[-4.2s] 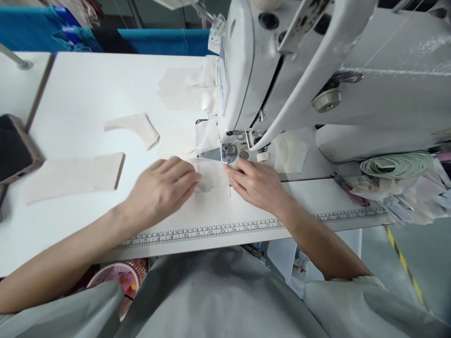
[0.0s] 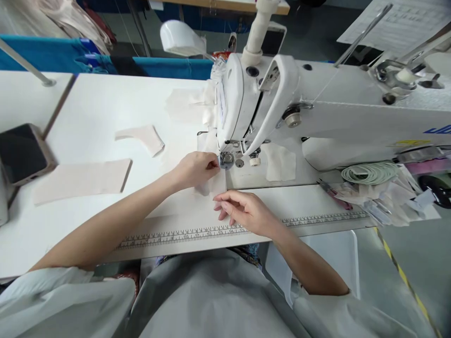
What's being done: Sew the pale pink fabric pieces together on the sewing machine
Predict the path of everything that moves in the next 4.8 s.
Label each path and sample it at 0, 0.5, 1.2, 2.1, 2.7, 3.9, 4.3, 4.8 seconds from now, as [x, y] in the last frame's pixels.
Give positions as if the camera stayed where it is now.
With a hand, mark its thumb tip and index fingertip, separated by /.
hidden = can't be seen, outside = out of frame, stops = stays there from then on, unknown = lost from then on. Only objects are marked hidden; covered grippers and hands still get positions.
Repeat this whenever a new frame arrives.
pale pink fabric panel: [196, 197] [196, 197] [196, 197] [210, 194] [207, 190] [208, 183] [209, 181] [210, 180]
left hand: [216, 167]/[216, 171] [217, 167]/[216, 168] [217, 168]/[216, 169] [218, 183]/[221, 177] [219, 187]/[220, 173] [219, 184]/[222, 170] stops
right hand: [220, 204]/[214, 204] [221, 201]/[216, 202] [232, 192]/[226, 187] [228, 190]/[224, 181] [226, 183]/[222, 172] [227, 178]/[224, 168] [230, 171]/[229, 165] [239, 155]/[245, 164]

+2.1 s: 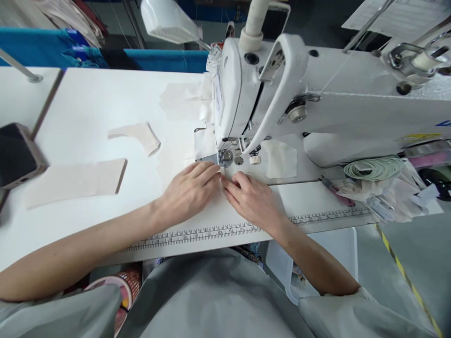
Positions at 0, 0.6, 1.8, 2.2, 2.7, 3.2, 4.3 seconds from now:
pale pink fabric panel: [208, 195] [205, 191] [206, 183] [207, 181] [208, 180] [207, 179] [211, 173]
sheer mesh fabric piece: [219, 186] [218, 182] [218, 178] [219, 174] [218, 174] [219, 173] [216, 167]
left hand: [217, 183]/[220, 176] [217, 186]/[218, 171] [218, 183]/[221, 168] [216, 180]/[221, 165] [216, 181]/[221, 165] [216, 182]/[221, 167] [217, 185]/[222, 185]
right hand: [227, 189]/[223, 179] [225, 182]/[221, 170] [226, 177]/[222, 166] [229, 170]/[227, 163] [238, 153]/[245, 162] [234, 174]/[232, 174] [234, 194]/[227, 190]

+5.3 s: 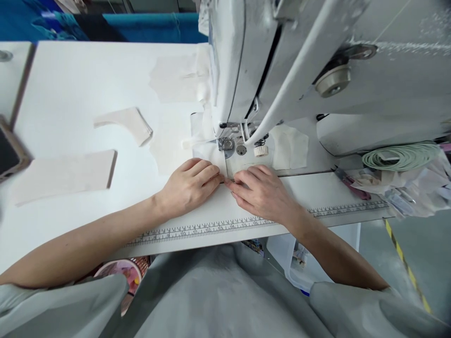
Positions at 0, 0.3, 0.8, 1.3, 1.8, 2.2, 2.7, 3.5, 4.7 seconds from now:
pale pink fabric panel: [208, 167] [207, 167] [206, 168] [205, 168] [204, 168] [203, 166] [204, 162] [200, 149] [186, 131]
sheer mesh fabric piece: [215, 159] [215, 159] [215, 159] [214, 159] [214, 159] [213, 160] [213, 158] [209, 147] [203, 128]
left hand: [218, 180]/[222, 178] [218, 180]/[221, 178] [218, 181]/[222, 179] [218, 182]/[222, 179] [217, 183]/[219, 180] [219, 190]/[222, 184] [220, 195]/[223, 182] [216, 178]/[221, 165] [213, 163]/[219, 148]
right hand: [235, 189]/[228, 185] [235, 189]/[228, 185] [235, 189]/[229, 185] [241, 185]/[233, 183] [235, 188]/[229, 183] [235, 189]/[228, 184] [235, 188]/[226, 181] [231, 173]/[224, 162] [242, 148]/[247, 157]

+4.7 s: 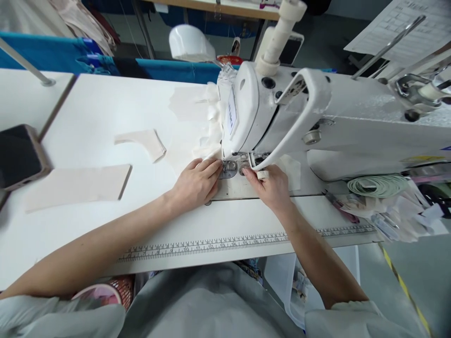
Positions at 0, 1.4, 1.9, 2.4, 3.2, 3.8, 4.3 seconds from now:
pale pink fabric panel: [201, 153] [190, 153] stops
curved pale pink fabric piece: hidden [145, 144] [149, 147] [206, 197] [212, 193] [213, 191] [217, 191]
pale pink fabric panel: [79, 186] [79, 186] [79, 186] [79, 186] [79, 186] [79, 186] [95, 182]
left hand: [219, 181]/[224, 168] [152, 156]/[156, 161] [137, 151]/[142, 149] [213, 182]/[215, 187] [210, 238]/[215, 218] [193, 253]/[203, 235] [105, 193]/[108, 195]
right hand: [245, 170]/[249, 178] [242, 183]/[238, 182] [243, 182]/[238, 182] [234, 194]/[227, 191] [232, 193]/[225, 183] [234, 195]/[226, 188] [235, 194]/[225, 187]

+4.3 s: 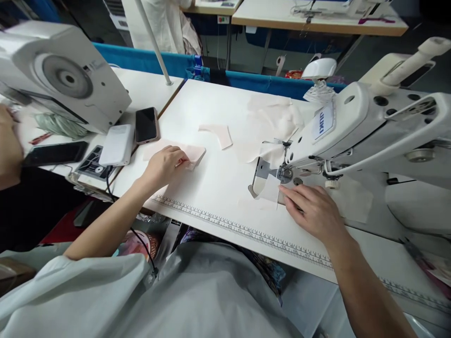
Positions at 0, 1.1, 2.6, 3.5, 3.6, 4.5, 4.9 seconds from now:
pale pink fabric panel: [176, 153] [213, 184] [242, 189] [246, 193] [247, 193] [249, 195] [251, 193]
left hand: [187, 161]/[186, 164] [240, 179]/[229, 182] [272, 178]/[269, 178] [274, 178]/[270, 178] [275, 178]/[271, 176] [231, 183]/[242, 174] [231, 183]/[242, 176]
right hand: [287, 198]/[278, 189] [281, 213]/[267, 203] [277, 206]/[266, 205] [281, 192]/[277, 184] [281, 192]/[277, 184] [288, 195]/[276, 182] [288, 194]/[276, 182]

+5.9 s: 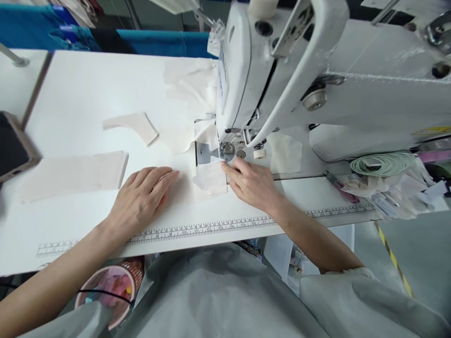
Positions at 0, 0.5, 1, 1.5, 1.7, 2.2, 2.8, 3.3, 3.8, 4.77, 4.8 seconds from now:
sheer mesh fabric piece: hidden [289, 153] [297, 162] [301, 161] [306, 156] [299, 159] [295, 159] [294, 157] [296, 157] [322, 199] [320, 202]
left hand: [168, 186]/[182, 173] [191, 204]/[221, 187] [291, 168]/[292, 169] [291, 163]/[292, 170] [294, 160]/[293, 161] [289, 156]/[295, 153] [287, 162]/[285, 162] [286, 158]/[284, 162] [284, 158]/[282, 161] [322, 176]/[321, 182] [321, 184]/[315, 188]
right hand: [234, 173]/[222, 163] [291, 157]/[285, 154] [303, 161]/[298, 166] [313, 157]/[305, 162] [327, 148]/[316, 149] [305, 165]/[304, 162] [305, 161]/[300, 170] [298, 169]/[297, 166] [311, 159]/[301, 161] [342, 200]/[338, 170] [332, 201]/[329, 171]

